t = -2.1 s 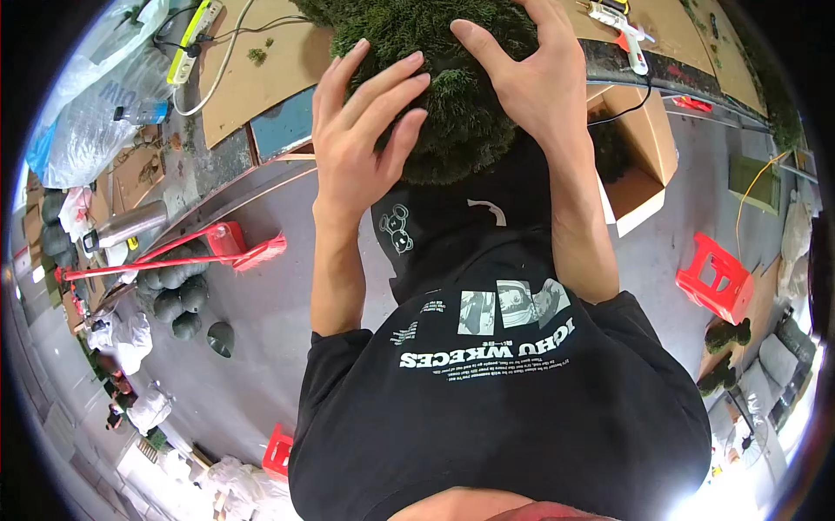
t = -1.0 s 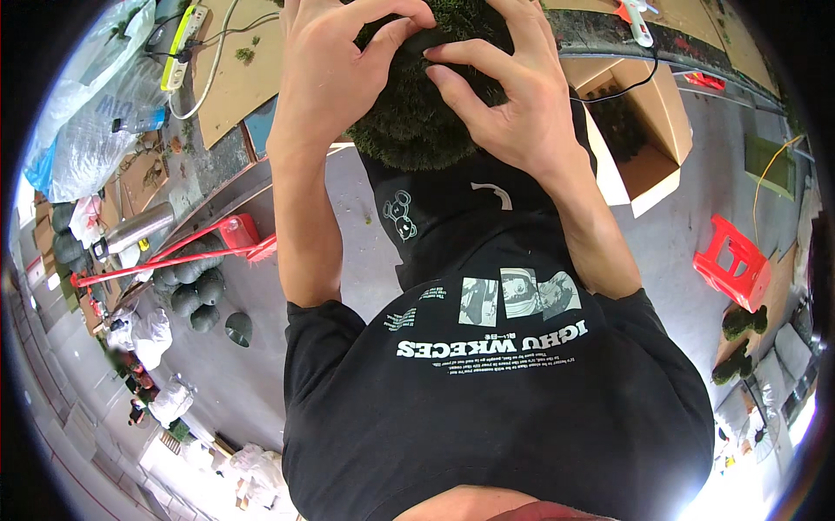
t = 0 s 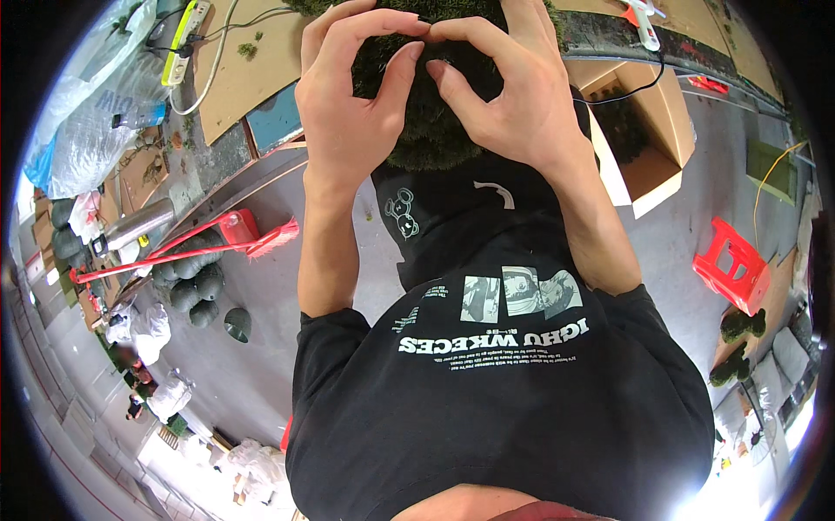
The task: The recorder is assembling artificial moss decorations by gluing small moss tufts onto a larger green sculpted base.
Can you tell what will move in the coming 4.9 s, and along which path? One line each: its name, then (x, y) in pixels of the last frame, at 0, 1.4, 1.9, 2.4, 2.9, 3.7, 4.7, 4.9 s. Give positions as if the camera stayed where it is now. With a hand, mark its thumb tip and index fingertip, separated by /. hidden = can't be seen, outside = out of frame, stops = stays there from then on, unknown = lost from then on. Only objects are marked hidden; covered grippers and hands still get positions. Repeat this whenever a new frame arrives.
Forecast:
large green moss-covered sculpture: (431, 72) (427, 72) (428, 70) (430, 70) (428, 68) (424, 68) (420, 76) (418, 85)
left hand: (402, 44)/(406, 18) (405, 42)/(404, 38) (396, 52)/(410, 55) (393, 40)/(414, 41) (400, 49)/(417, 49) (405, 66)/(425, 53) stops
right hand: (452, 66)/(445, 30) (449, 62)/(457, 48) (448, 59)/(457, 40) (446, 59)/(453, 26) (453, 65)/(464, 49) (456, 63)/(464, 25) (455, 28)/(448, 6) (469, 21)/outside

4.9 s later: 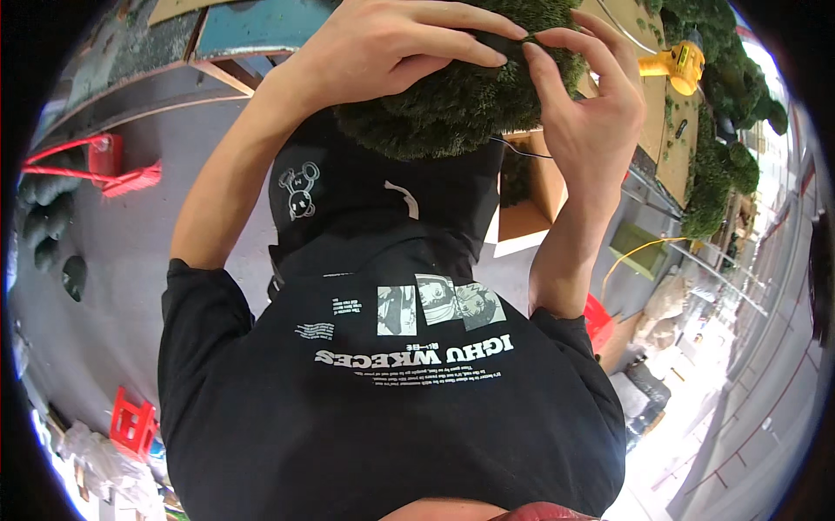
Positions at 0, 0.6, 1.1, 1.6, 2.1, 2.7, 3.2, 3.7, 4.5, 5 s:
large green moss-covered sculpture: (450, 72) (455, 73) (460, 75) (460, 78) (461, 79) (458, 76) (461, 75) (466, 79) stops
left hand: (451, 51)/(487, 54) (475, 62)/(498, 61) (476, 59)/(501, 60) (473, 59)/(496, 57) (466, 56)/(492, 55) unknown
right hand: (541, 57)/(555, 36) (544, 54)/(554, 42) (548, 70)/(533, 55) (553, 82)/(532, 55) (550, 80)/(531, 56) (543, 62)/(547, 44) (535, 53)/(557, 41) (547, 51)/(573, 48) (549, 53)/(572, 43) (524, 39)/(566, 37)

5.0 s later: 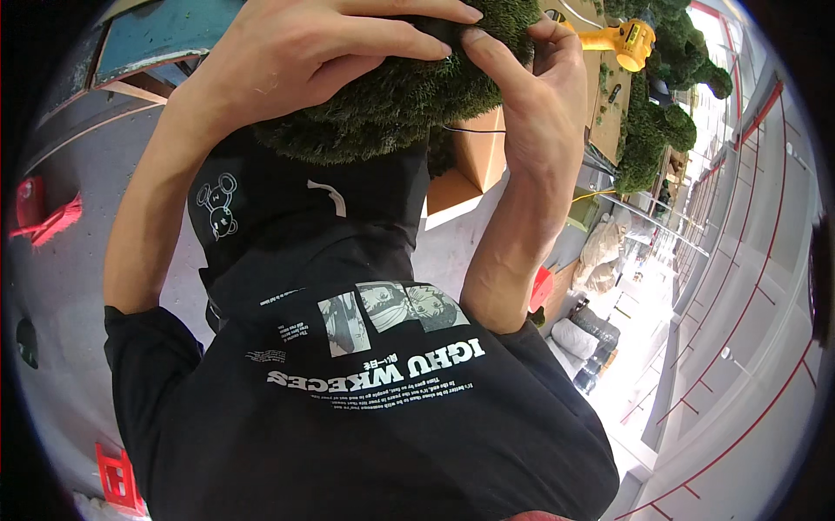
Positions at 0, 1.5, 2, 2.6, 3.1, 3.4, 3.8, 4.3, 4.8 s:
large green moss-covered sculpture: (402, 74) (413, 70) (412, 68) (413, 66) (411, 71) (405, 62) (413, 53) (419, 52) (427, 49)
left hand: (399, 45)/(420, 44) (396, 44)/(446, 43) (398, 44)/(441, 43) (403, 48)/(439, 44) (417, 53)/(445, 47) (412, 59)/(433, 51) (418, 65)/(432, 51) (424, 65)/(438, 52) (405, 72)/(415, 60)
right hand: (473, 21)/(520, 18) (485, 28)/(525, 25) (489, 31)/(529, 25) (482, 27)/(528, 29) (489, 43)/(537, 27) (481, 37)/outside (461, 26)/outside (463, 25)/outside (448, 25)/outside

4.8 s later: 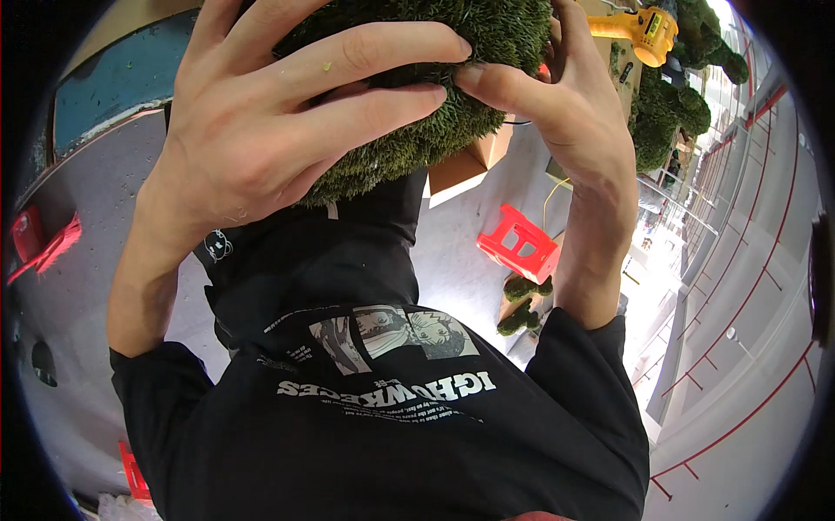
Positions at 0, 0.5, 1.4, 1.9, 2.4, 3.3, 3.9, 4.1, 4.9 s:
large green moss-covered sculpture: (398, 85) (398, 86) (364, 94) (390, 92) (401, 86) (385, 84) (381, 84) (383, 87) (376, 86)
small green moss tuft: hidden hidden hidden (506, 144) (407, 139) (396, 120) (399, 125) (398, 126) (377, 118)
left hand: (375, 115)/(386, 95) (394, 109)/(400, 95) (364, 78)/(412, 105) (367, 91)/(407, 89) (374, 136)/(385, 94) (350, 120)/(387, 104) (356, 122)/(397, 108) (355, 122)/(397, 109) (343, 118)/(380, 106)
right hand: (415, 73)/outside (481, 51)/outside (496, 62)/(509, 48) (534, 146)/(528, 131) (431, 133)/(449, 117) (470, 118)/(490, 108) (457, 73)/(464, 56) (452, 75)/(458, 61) (419, 81)/(444, 59)

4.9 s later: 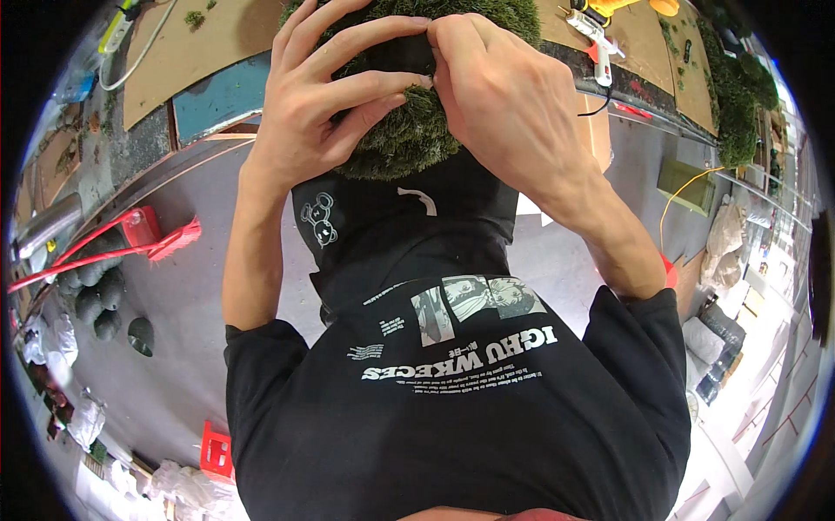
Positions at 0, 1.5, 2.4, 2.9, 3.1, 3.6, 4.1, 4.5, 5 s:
large green moss-covered sculpture: (407, 72) outside stops
left hand: (393, 99)/(416, 85) (416, 97)/(427, 91) stops
right hand: (437, 62)/(444, 41) (504, 150)/(498, 156) (533, 143)/(530, 147) (544, 146)/(534, 150) (549, 147)/(540, 156) (540, 149)/(532, 151) (538, 150)/(531, 155) (539, 152)/(534, 158) (532, 151)/(529, 154)

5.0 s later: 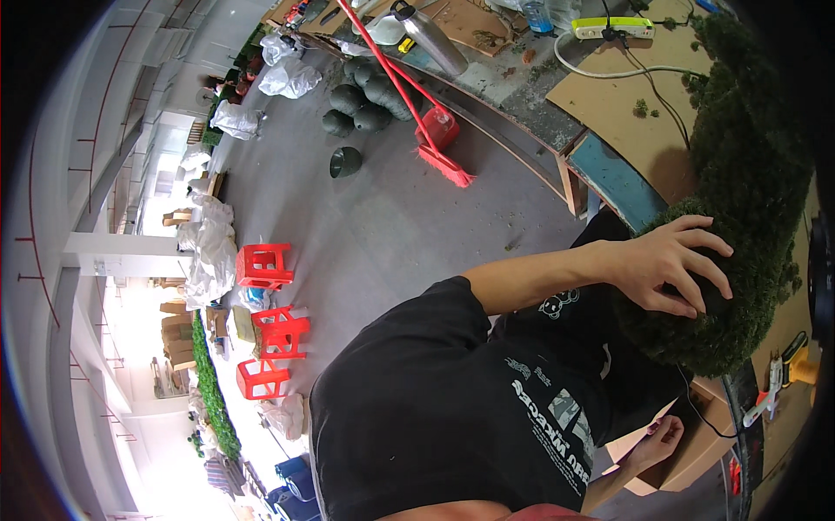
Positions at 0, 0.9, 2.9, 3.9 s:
large green moss-covered sculpture: (735, 214) (734, 212) (735, 214) (751, 247)
left hand: (686, 320)/(690, 319) (686, 320)/(689, 318) (687, 320)/(690, 318) (672, 297)/(685, 303)
right hand: (671, 417)/(667, 417) (671, 412)/(671, 408) (679, 422)/(675, 420) (645, 438)/(643, 445)

